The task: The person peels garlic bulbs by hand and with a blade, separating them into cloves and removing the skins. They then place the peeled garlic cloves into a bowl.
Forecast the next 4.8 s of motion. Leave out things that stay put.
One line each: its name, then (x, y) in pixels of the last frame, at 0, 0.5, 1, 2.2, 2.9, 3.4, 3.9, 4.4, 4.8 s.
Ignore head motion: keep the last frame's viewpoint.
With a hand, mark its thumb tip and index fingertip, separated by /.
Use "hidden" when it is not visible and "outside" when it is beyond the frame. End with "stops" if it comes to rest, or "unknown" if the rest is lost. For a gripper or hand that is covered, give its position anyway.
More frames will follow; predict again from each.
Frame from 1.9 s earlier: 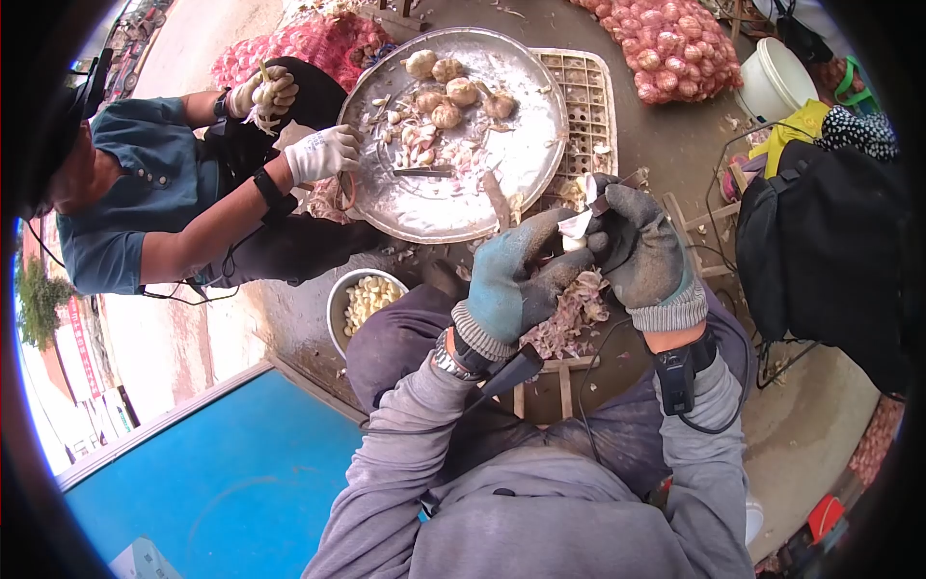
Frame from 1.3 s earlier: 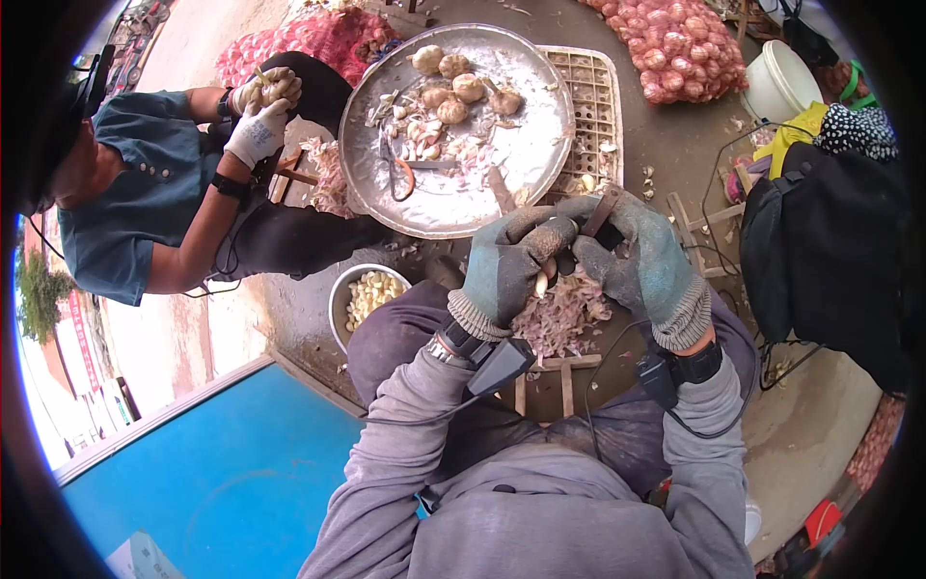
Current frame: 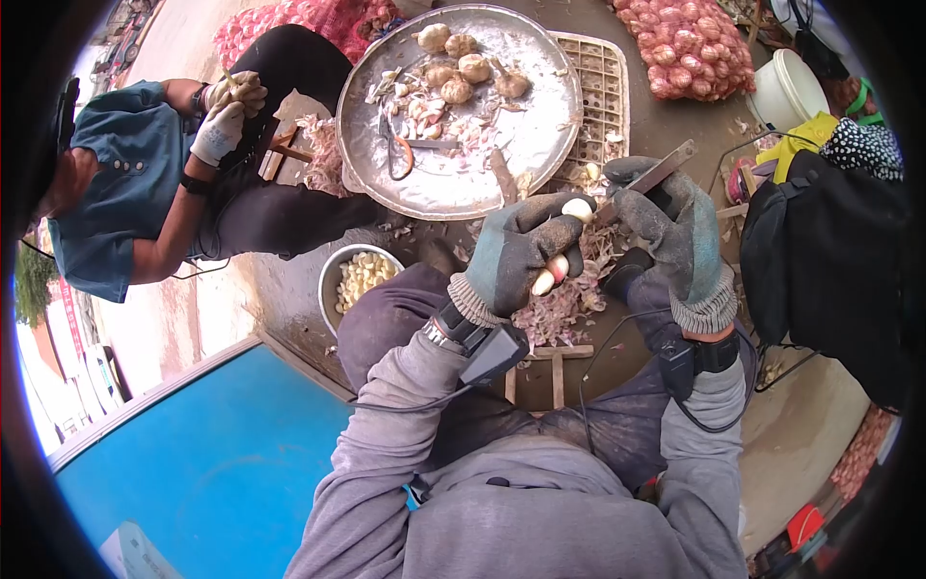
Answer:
small metal peeling blade: (645, 182) (623, 185) (615, 179) (595, 202) (631, 195) (616, 201) (550, 268) (492, 325) (498, 373)
garlic clove: (577, 211) (564, 204) (551, 200) (532, 187) (538, 206) (559, 228) (305, 289) hidden hidden
handful of unpeeled garlic cloves: (551, 275) (552, 267) (547, 267) (524, 264) (520, 287) (529, 301) (322, 337) (320, 359) (307, 361)
left hand: (581, 238)/(593, 211) (567, 222)/(582, 223) (561, 227)/(573, 213) (539, 212)/(554, 194) (534, 216)/(549, 214) (554, 234)/(562, 230) (305, 296)/(323, 288) (301, 334)/(316, 327) (295, 344)/(295, 317)
right hand: (617, 200)/(610, 176) (589, 201)/(595, 174) (584, 197)/(581, 172) (583, 220)/(589, 208) (596, 234)/(589, 213) (591, 239)/(590, 223) (552, 259)/(556, 265) (493, 316)/(493, 313) (491, 367)/(492, 357)

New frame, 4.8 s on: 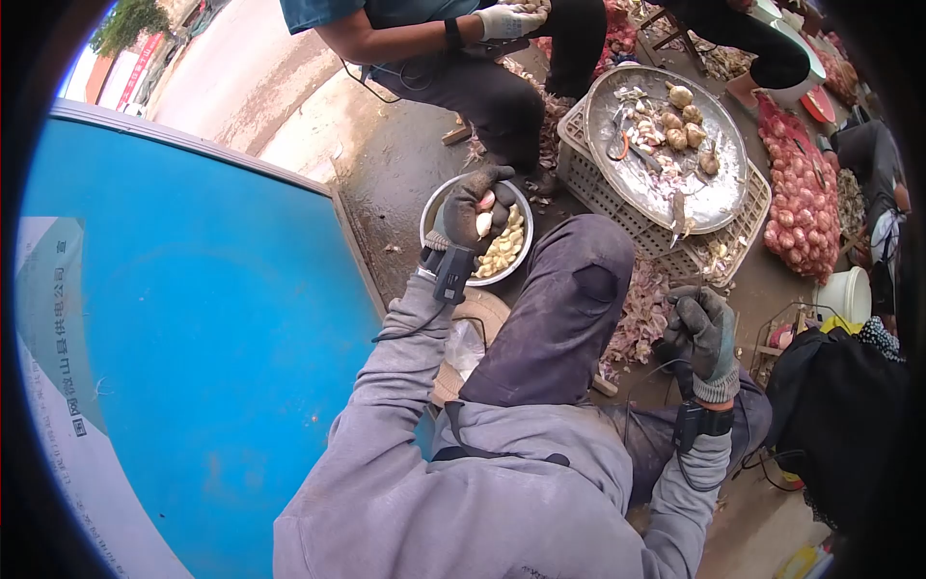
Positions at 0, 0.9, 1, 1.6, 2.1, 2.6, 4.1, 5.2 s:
small metal peeling blade: (677, 308) (662, 301) (662, 299) (654, 297) (663, 284) (742, 270) hidden (792, 242)
handful of unpeeled garlic cloves: (485, 213) hidden hidden hidden hidden (631, 176) hidden hidden
left hand: (496, 191)/(509, 172) (564, 201)/(560, 196) (565, 201)/(560, 200) (556, 204)/(550, 206) (564, 194)/(562, 192) (675, 138)/(674, 137) (761, 248)/(763, 242) (769, 274)/(776, 263)
right hand: (685, 297)/(673, 298) (653, 301)/(653, 298) (653, 298)/(654, 297) (647, 298)/(650, 296) (653, 283)/(656, 284) (747, 252)/(736, 251) (779, 231)/(771, 236) (809, 239)/(789, 217)

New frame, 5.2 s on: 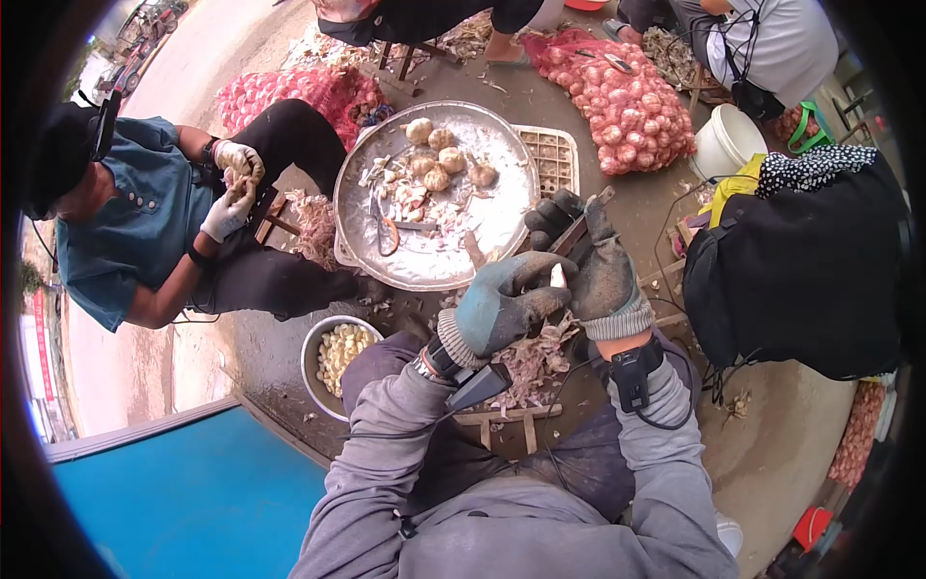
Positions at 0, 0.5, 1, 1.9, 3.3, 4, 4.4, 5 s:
small metal peeling blade: (579, 227) (588, 217) (588, 227) (602, 234) (605, 229) (600, 233) (607, 230) (574, 245)
garlic clove: (557, 276) (549, 268) (540, 257) (554, 253) (551, 252) (546, 252) (553, 254) (420, 229)
handful of unpeeled garlic cloves: hidden hidden hidden (521, 315) hidden hidden hidden (413, 302)
left hand: (561, 300)/(568, 273) (551, 286)/(554, 260) (540, 273)/(540, 243) (550, 260)/(555, 249) (556, 263)/(558, 242) (559, 266)/(551, 247) (561, 269)/(556, 246) (414, 238)/(443, 219)
right hand: (600, 204)/(559, 202) (576, 224)/(548, 224) (569, 234)/(557, 226) (594, 236)/(570, 237) (588, 234)/(574, 224) (608, 229)/(572, 224) (592, 233)/(576, 223) (549, 260)/(544, 256)

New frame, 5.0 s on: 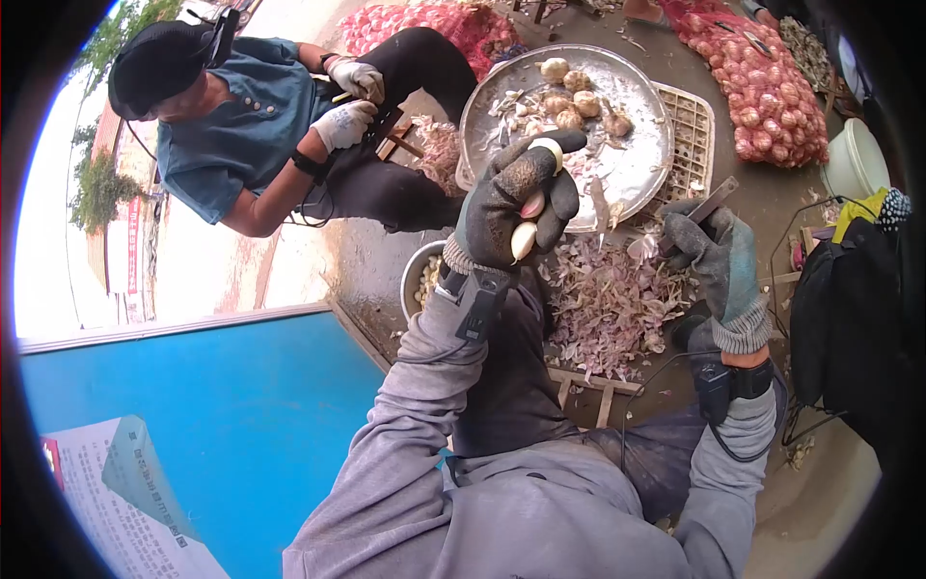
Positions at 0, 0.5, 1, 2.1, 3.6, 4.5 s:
small metal peeling blade: (703, 210) (645, 234) (629, 231) (721, 203) (728, 197) (734, 204)
handful of unpeeled garlic cloves: (527, 226) (417, 308) (405, 301) (644, 268) hidden (645, 280)
left hand: (539, 158)/(572, 147) (415, 298)/(418, 276) (382, 272)/(414, 267) (674, 197)/(691, 225) (676, 230)/(683, 211) (680, 230)/(686, 215)
right hand: (675, 218)/(670, 214) (625, 242)/(627, 234) (610, 239)/(615, 232) (698, 209)/(686, 200) (718, 194)/(702, 185) (719, 201)/(703, 200)

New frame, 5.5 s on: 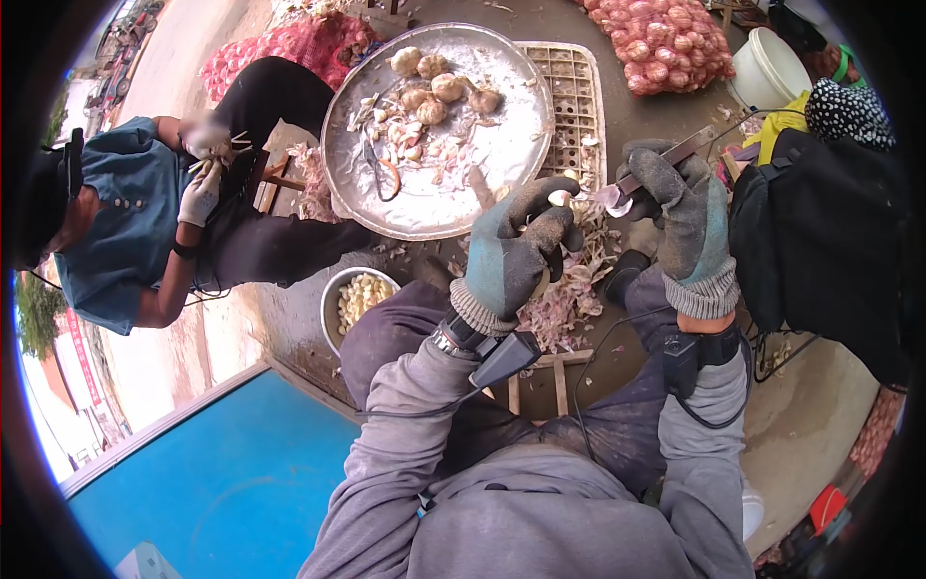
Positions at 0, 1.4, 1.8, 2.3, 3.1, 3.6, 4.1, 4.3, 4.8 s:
small metal peeling blade: (660, 165) (675, 158) (629, 178) (554, 216) (513, 222) (600, 187) (607, 186) (607, 169) (653, 145)
garlic clove: (560, 198) (570, 209) (418, 189) hidden hidden hidden hidden hidden hidden
garlic clove: hidden hidden hidden hidden (301, 257) (527, 203) (551, 219) (554, 212) (549, 192)
handful of unpeeled garlic cloves: hidden (533, 280) (397, 286) (326, 363) (306, 289) (517, 243) (539, 255) (534, 260) hidden
left hand: (565, 217)/(574, 192) (553, 207)/(582, 191) (386, 209)/(430, 178) (304, 335)/(313, 325) (273, 249)/(310, 224) (532, 221)/(541, 184) (555, 236)/(567, 204) (551, 234)/(565, 213) (551, 203)/(568, 194)
right hand: (642, 161)/(625, 153) (651, 163)/(633, 155) (595, 196)/(592, 180) (531, 235)/(533, 221) (492, 233)/(497, 220) (564, 208)/(560, 171) (614, 180)/(562, 178) (579, 179)/(563, 162) (630, 147)/(610, 130)

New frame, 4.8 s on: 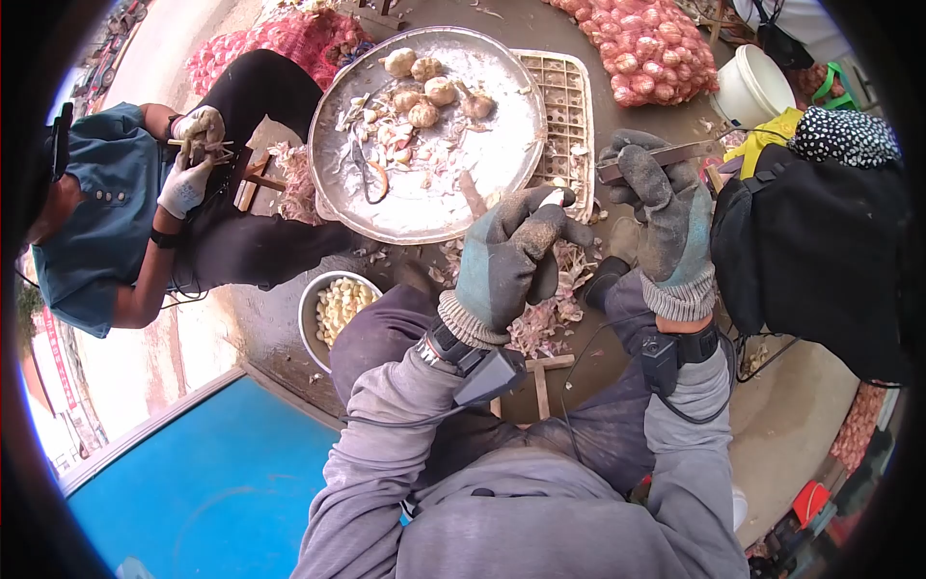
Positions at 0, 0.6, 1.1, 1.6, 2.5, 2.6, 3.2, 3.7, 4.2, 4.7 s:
small metal peeling blade: (655, 159) (634, 182) (641, 182) (640, 185) (642, 187) (640, 188) (664, 179) (610, 197) (587, 222) (525, 243)
garlic clove: (553, 200) (568, 206) (572, 202) (568, 210) (571, 216) (572, 216) (569, 212) (557, 196) (299, 246) hidden
left hand: (557, 210)/(570, 202) (582, 223)/(574, 197) (575, 210)/(584, 195) (557, 210)/(569, 206) (560, 208)/(570, 198) (561, 209)/(568, 197) (578, 220)/(577, 201) (560, 203)/(571, 198) (305, 260)/(315, 235) (296, 349)/(308, 343)
right hand: (635, 160)/(615, 142) (655, 179)/(593, 167) (625, 183)/(600, 174) (631, 187)/(599, 182) (622, 188)/(596, 181) (616, 190)/(596, 181) (642, 178)/(622, 170) (583, 220)/(581, 214) (562, 245)/(561, 233) (507, 270)/(511, 260)

